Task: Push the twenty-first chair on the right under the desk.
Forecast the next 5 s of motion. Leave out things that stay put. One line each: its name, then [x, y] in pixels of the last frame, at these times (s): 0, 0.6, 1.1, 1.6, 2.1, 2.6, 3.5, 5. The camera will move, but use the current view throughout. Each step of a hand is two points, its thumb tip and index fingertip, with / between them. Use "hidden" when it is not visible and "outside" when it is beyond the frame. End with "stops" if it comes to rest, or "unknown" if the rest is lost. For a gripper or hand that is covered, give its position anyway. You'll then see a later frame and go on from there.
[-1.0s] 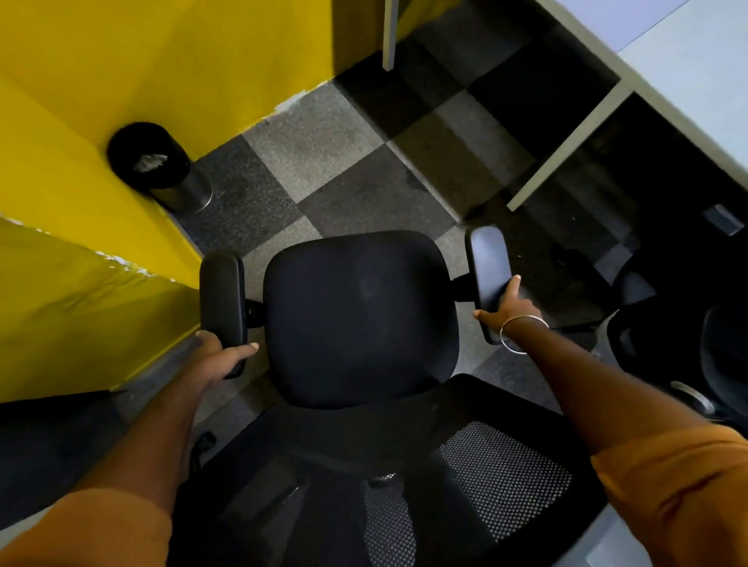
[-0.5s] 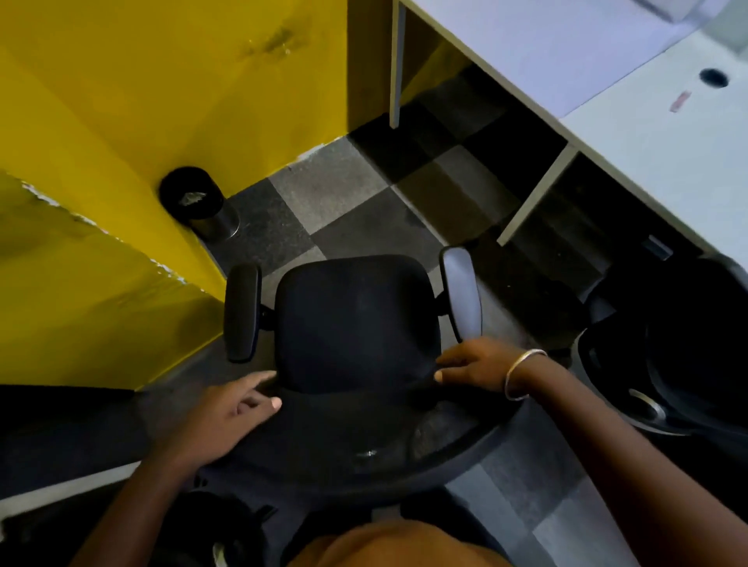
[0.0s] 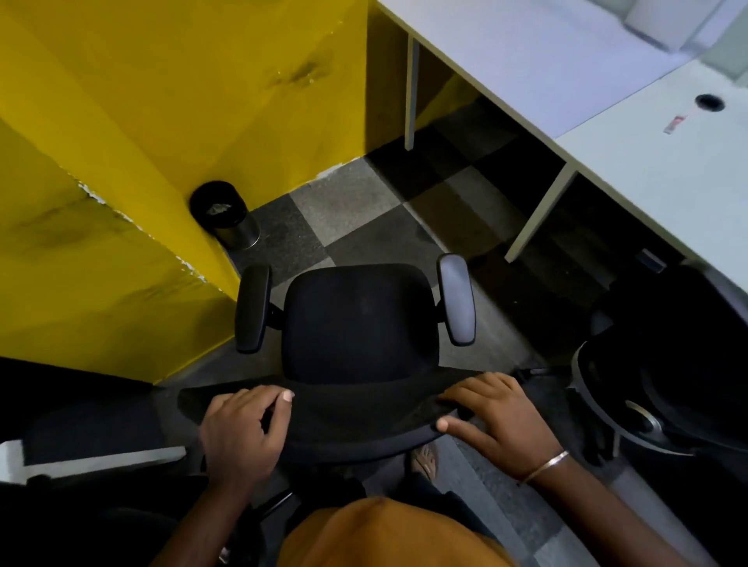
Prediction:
black mesh-back office chair: [359, 357] [325, 349] [335, 303] [392, 255] [433, 220] [450, 193] [437, 164] [385, 100]
left hand: [279, 391]/[286, 399] [268, 349]/[270, 371] [314, 309]/[301, 316] [413, 298]/[399, 283] [417, 213]/[409, 198] [431, 193]/[424, 182] [425, 153]/[424, 139] [300, 189]/[304, 185]
right hand: [442, 416]/[441, 401] [422, 392]/[422, 368] [437, 338]/[438, 323] [540, 267]/[521, 243] [524, 231]/[528, 210] [544, 232]/[540, 217] [533, 170]/[536, 151] [415, 74]/[431, 65]

